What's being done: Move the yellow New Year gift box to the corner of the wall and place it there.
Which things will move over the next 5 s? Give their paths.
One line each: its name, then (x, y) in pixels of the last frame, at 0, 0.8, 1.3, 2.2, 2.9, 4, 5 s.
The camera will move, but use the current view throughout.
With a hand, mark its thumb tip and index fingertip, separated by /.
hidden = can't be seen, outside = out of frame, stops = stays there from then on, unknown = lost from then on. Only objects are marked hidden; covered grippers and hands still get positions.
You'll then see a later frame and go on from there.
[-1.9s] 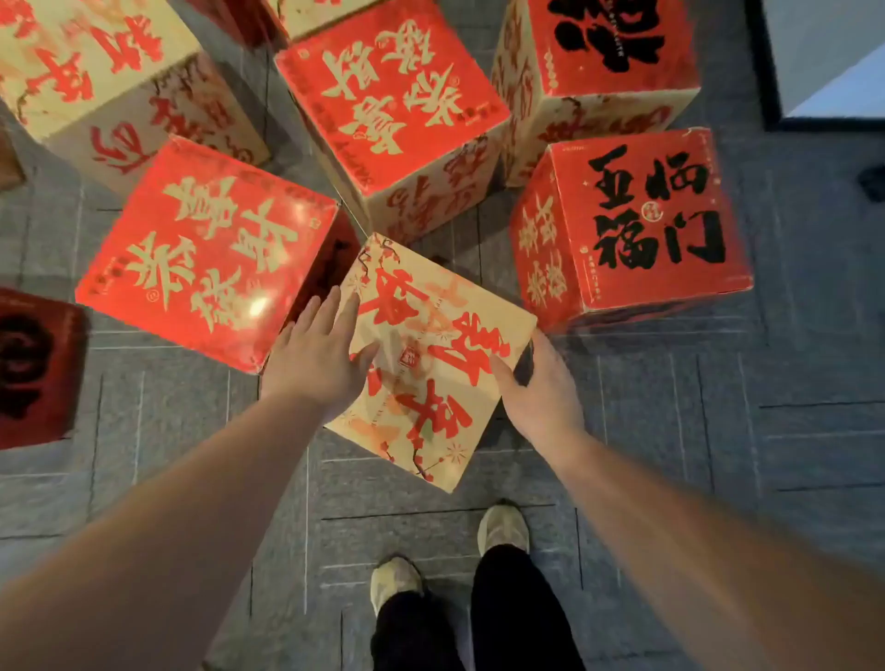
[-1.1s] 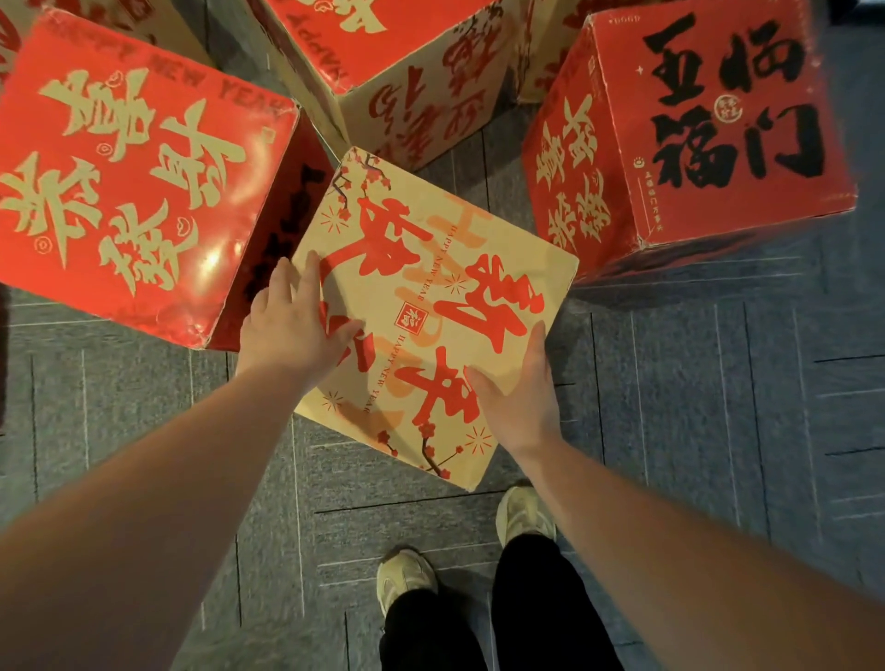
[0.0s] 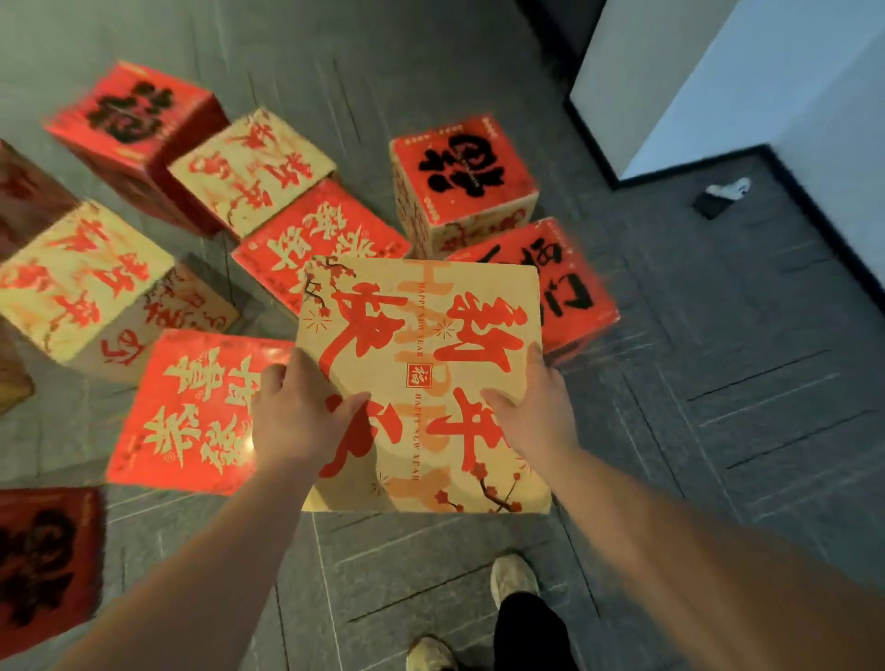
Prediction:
yellow New Year gift box: (420, 383) hidden hidden outside outside outside outside
right hand: (486, 382)/(536, 333) outside unknown

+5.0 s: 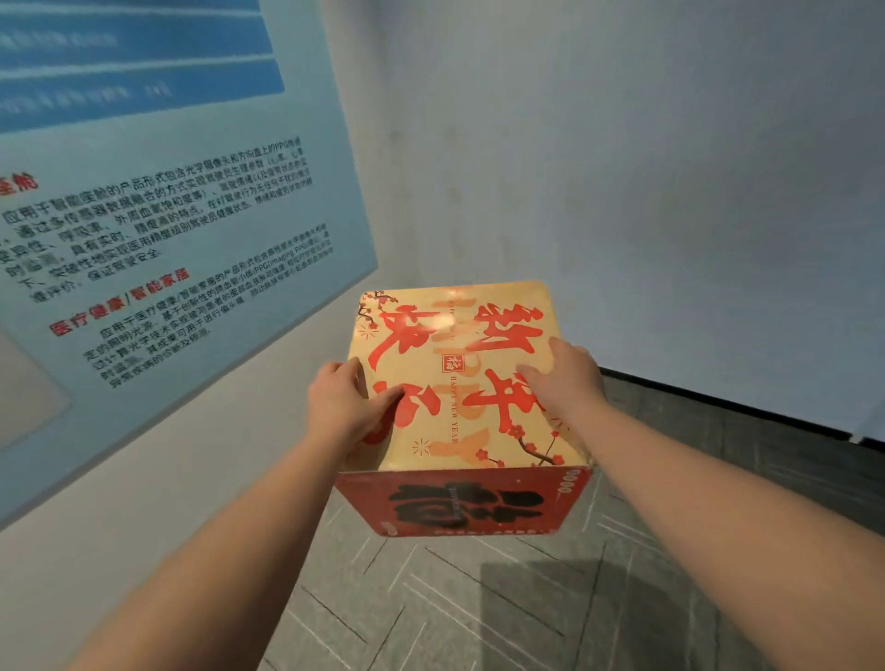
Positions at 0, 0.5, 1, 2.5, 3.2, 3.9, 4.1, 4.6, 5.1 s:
yellow New Year gift box: (459, 401) (440, 315) (426, 275) (451, 304) (445, 335) (446, 333) (444, 331) (441, 330) (432, 328)
left hand: (407, 378)/(369, 371) (395, 272)/(374, 268) (394, 235)/(379, 236) (431, 275)/(425, 271) (424, 311)/(420, 304) (424, 312)/(420, 303) (423, 310)/(419, 302) (420, 309)/(417, 300) (415, 308)/(412, 300)
right hand: (518, 358)/(535, 350) (467, 273)/(485, 273) (443, 239)/(455, 239) (460, 281)/(468, 282) (448, 316)/(459, 315) (447, 317)/(459, 316) (446, 315)/(458, 314) (444, 314)/(456, 313) (438, 312)/(451, 309)

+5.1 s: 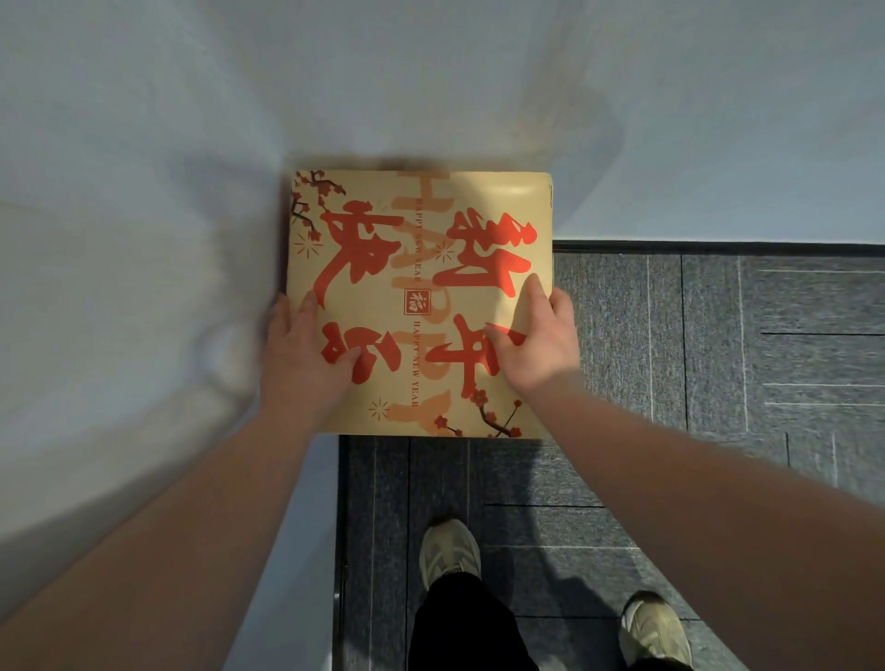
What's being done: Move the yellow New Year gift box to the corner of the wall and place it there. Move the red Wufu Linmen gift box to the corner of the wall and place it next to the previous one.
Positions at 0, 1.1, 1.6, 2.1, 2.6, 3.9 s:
yellow New Year gift box: (418, 303) (411, 284) (411, 284) (411, 284) hidden hidden
left hand: (357, 339)/(304, 283) (417, 418)/(355, 358) outside outside unknown
right hand: (492, 322)/(537, 268) (560, 381)/(562, 315) outside outside unknown

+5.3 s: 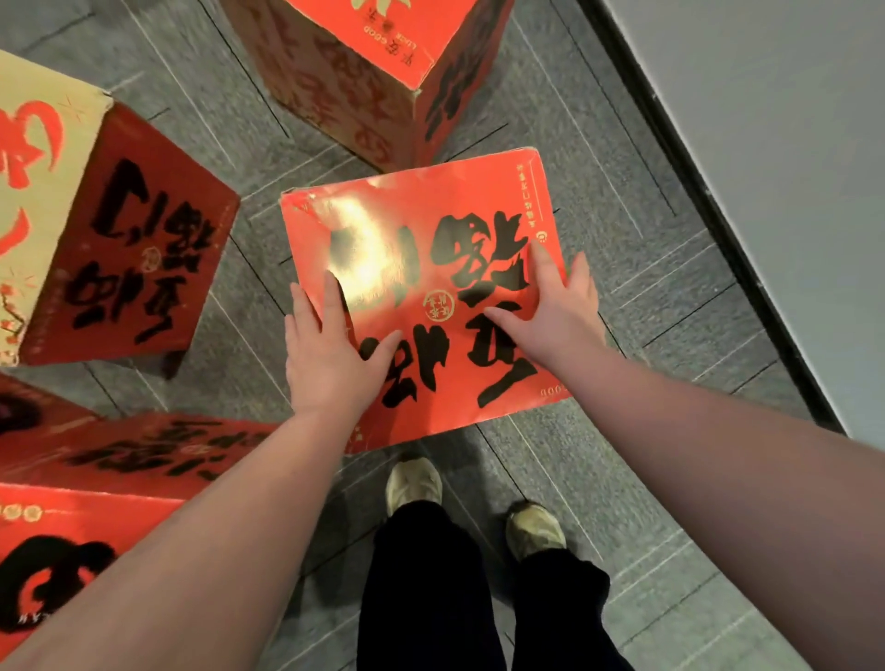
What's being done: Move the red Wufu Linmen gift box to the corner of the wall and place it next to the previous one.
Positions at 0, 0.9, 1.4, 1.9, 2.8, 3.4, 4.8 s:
red Wufu Linmen gift box: (431, 302) (514, 314) (638, 378) (755, 537) outside outside outside
left hand: (395, 327)/(322, 266) (537, 334)/(493, 246) (732, 429)/(742, 324) outside outside outside outside
right hand: (487, 307)/(536, 235) (619, 338)/(683, 297) (802, 470)/(874, 463) outside outside outside outside

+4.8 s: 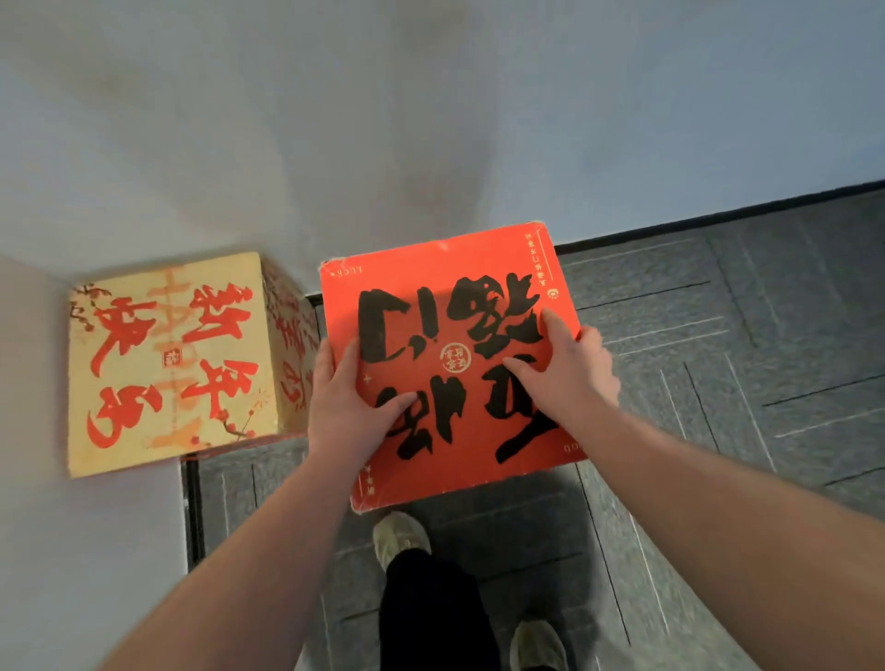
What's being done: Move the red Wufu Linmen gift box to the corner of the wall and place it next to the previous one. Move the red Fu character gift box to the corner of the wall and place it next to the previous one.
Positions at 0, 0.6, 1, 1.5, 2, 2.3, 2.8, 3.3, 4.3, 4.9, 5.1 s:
red Wufu Linmen gift box: (451, 362) (401, 293) (404, 295) (388, 298) (385, 305) (370, 306) (355, 306) (347, 309) (312, 355) (312, 355) hidden
left hand: (414, 387)/(358, 325) (374, 323)/(325, 275) (377, 326)/(330, 283) (364, 329)/(320, 287) (361, 336)/(315, 292) (346, 337)/(301, 299) (334, 336)/(286, 295) (324, 339)/(276, 303) (184, 580)/(114, 598) outside outside
right hand: (505, 353)/(548, 307) (453, 301)/(491, 266) (455, 304)/(485, 267) (442, 311)/(466, 273) (439, 319)/(463, 280) (426, 319)/(449, 279) (412, 320)/(437, 282) (404, 320)/(427, 282) (238, 476)/(229, 429) outside outside

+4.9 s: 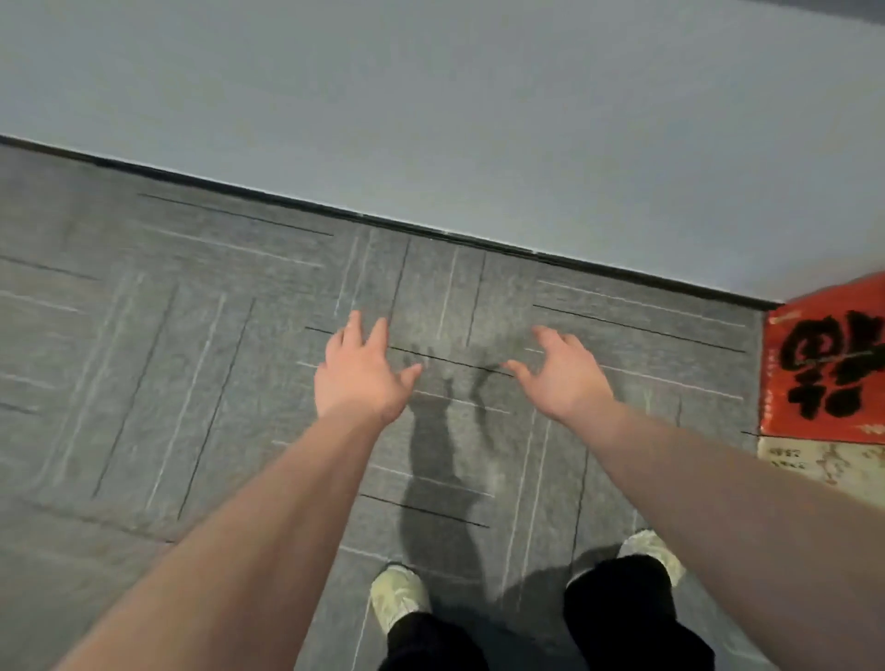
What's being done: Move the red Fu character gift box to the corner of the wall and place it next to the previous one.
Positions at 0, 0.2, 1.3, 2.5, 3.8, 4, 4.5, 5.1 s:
left hand: (421, 356)/(380, 309) (210, 403)/(169, 363) outside outside outside outside outside outside
right hand: (509, 360)/(533, 333) (305, 363)/(339, 327) outside outside outside outside outside outside

